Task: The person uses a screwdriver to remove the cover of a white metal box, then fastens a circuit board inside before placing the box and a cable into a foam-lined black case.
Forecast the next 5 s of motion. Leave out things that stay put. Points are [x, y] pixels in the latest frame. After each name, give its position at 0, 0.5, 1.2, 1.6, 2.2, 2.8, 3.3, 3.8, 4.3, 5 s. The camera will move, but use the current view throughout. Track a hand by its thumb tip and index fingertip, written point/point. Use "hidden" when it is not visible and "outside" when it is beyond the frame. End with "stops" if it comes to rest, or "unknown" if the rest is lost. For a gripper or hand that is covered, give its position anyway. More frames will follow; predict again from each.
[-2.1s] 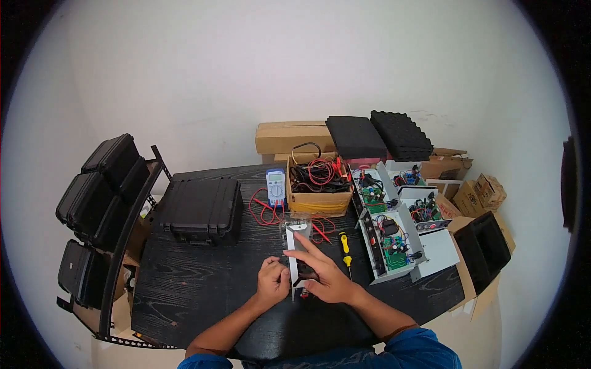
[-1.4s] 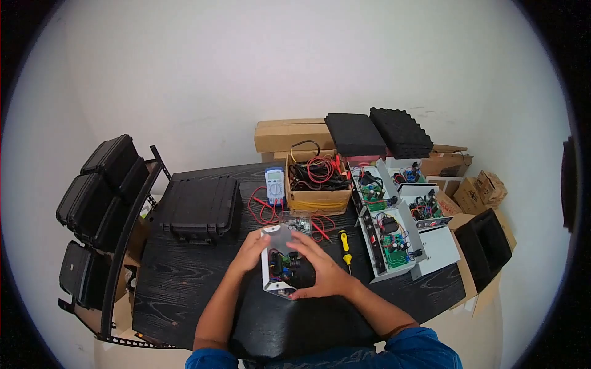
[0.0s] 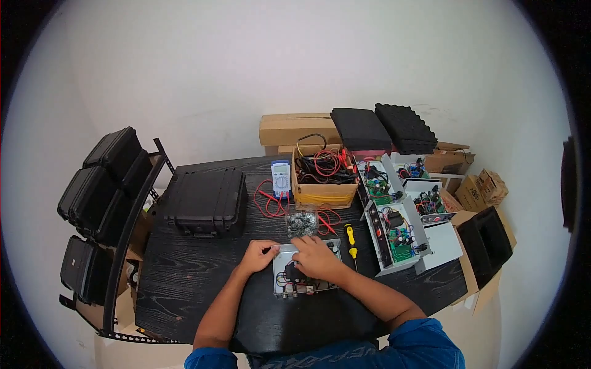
left hand: [278, 247]/[280, 247] [278, 247]/[279, 243] [289, 255]/[287, 247] [289, 251]/[289, 248] [289, 251]/[289, 249] [283, 246]/[284, 239] [282, 245]/[283, 240] [283, 249]/[285, 242] [289, 251]/[290, 249] [283, 245]/[283, 239]
right hand: [298, 265]/[298, 259] [295, 264]/[295, 258] [298, 253]/[298, 247] [296, 250]/[292, 243] [296, 249]/[293, 245] [302, 217]/[302, 213] [300, 280]/[298, 277] [298, 278]/[298, 273] [296, 249]/[295, 245] [309, 212]/[308, 206]

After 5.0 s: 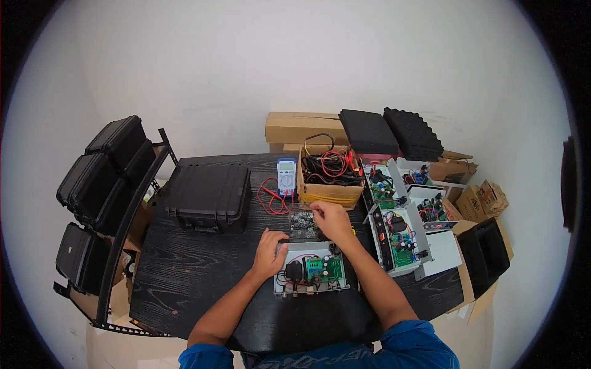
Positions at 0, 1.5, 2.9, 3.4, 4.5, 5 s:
white metal box with circuit board: [310, 269] [330, 263] [444, 252] [443, 252] [447, 250] [447, 250]
left hand: [287, 244]/[286, 237] [286, 252]/[290, 239] [289, 242]/[294, 241] [289, 242]/[295, 241] [214, 230]/[212, 230] [215, 235]/[212, 239]
right hand: [314, 212]/[313, 206] [337, 281]/[330, 277] [461, 256]/[443, 266] [461, 254]/[445, 276] [323, 297]/[324, 296] [324, 297]/[325, 294]

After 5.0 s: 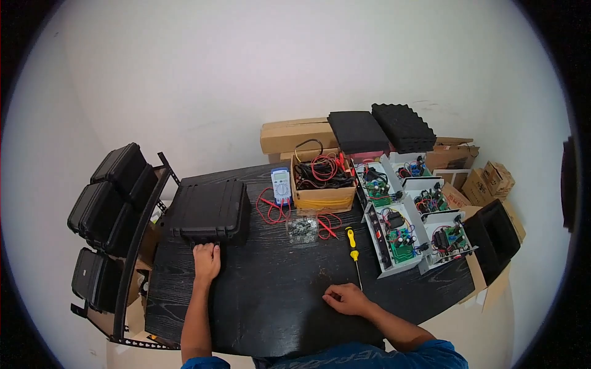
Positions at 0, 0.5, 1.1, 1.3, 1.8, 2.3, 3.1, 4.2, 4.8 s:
black hard case: [208, 212] [219, 256] [228, 278] [227, 277] [238, 280] [288, 279] [291, 278] [288, 239] hidden
left hand: [218, 248]/[215, 252] [233, 304]/[229, 309] [241, 321]/[209, 304] [224, 318]/[180, 295] [206, 314]/[185, 290] [265, 330]/[236, 295] [266, 333]/[248, 301] [234, 220]/[233, 207] unknown
right hand: [325, 299]/[326, 296] [324, 301]/[326, 298] [263, 323]/[246, 304] [255, 321]/[234, 298] [275, 330]/[254, 309] [324, 323]/[309, 307] [330, 337]/[306, 306] [341, 271]/[321, 253] [350, 285]/[326, 278]

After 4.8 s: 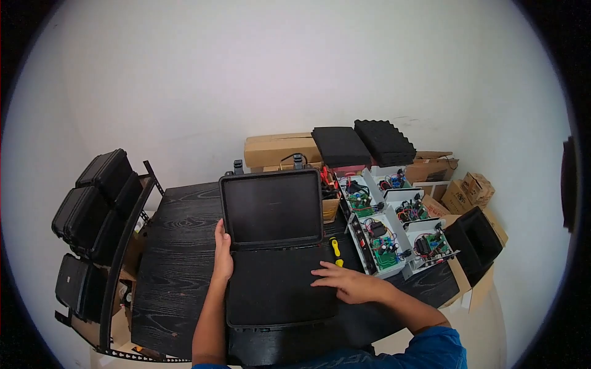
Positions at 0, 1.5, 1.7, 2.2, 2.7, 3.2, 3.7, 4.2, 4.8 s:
black egg-crate foam sheet: [280, 285] [380, 118] [382, 127] [374, 133] stops
red and black test lead with metal connector: hidden [268, 262] [268, 262] [268, 262] [269, 262] [275, 261] [283, 259] [328, 141] hidden
right hand: [338, 290]/[315, 284] [398, 134]/[398, 131] [398, 137]/[400, 136] [378, 119]/[379, 116] [294, 259]/[293, 256] [300, 256]/[299, 251] [301, 257]/[298, 252] [340, 147]/[340, 146] [321, 192]/[311, 185]

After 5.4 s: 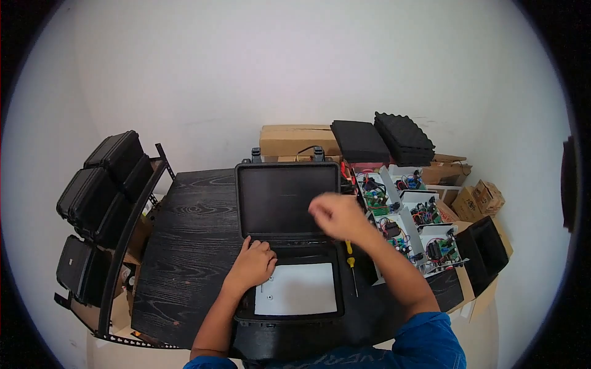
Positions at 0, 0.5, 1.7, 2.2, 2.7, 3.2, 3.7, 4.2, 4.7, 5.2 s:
black power cable: hidden hidden [246, 296] [249, 253] [274, 253] [294, 226] [287, 235] [275, 236] [277, 202] [279, 253]
left hand: [274, 261]/[273, 259] [274, 262]/[273, 256] [256, 271]/[240, 267] [256, 248]/[249, 255] [242, 240]/[252, 230] [226, 227]/[240, 215] [256, 232]/[245, 211] [192, 218]/[198, 211] [204, 221]/[217, 216] [242, 239]/[254, 228]
right hand: [317, 210]/[316, 208] [311, 256]/[310, 254] [339, 185]/[336, 179] [317, 198]/[311, 188] [279, 254]/[267, 248] [362, 178]/[296, 217] [319, 199]/[289, 240] [337, 271]/[316, 255] [326, 222]/[319, 220] [310, 236]/[301, 223]

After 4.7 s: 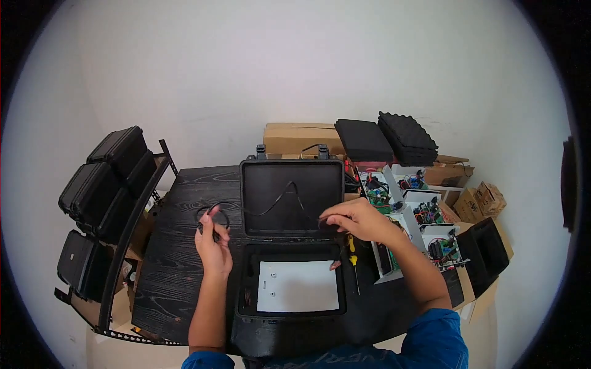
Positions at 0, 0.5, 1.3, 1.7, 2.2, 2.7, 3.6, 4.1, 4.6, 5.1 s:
black power cable: [282, 198] [282, 249] [296, 249] [315, 243] [353, 117] [320, 150] [314, 149] stops
left hand: [209, 216]/[222, 211] [247, 234]/[258, 223] [269, 243]/[288, 241] [269, 242]/[284, 232] [272, 236]/[283, 231] [275, 238]/[286, 235] [281, 269]/[279, 258] [254, 291]/[241, 287] [252, 281]/[246, 279] [248, 256]/[244, 257]
right hand: [330, 218]/[324, 217] [314, 233]/[305, 219] [300, 240]/[305, 222] [321, 232]/[319, 233] [355, 101]/[353, 101] [326, 154]/[328, 143] [347, 207]/[347, 203] [347, 166]/[342, 164] [332, 151]/[329, 148] [255, 296]/[248, 295]

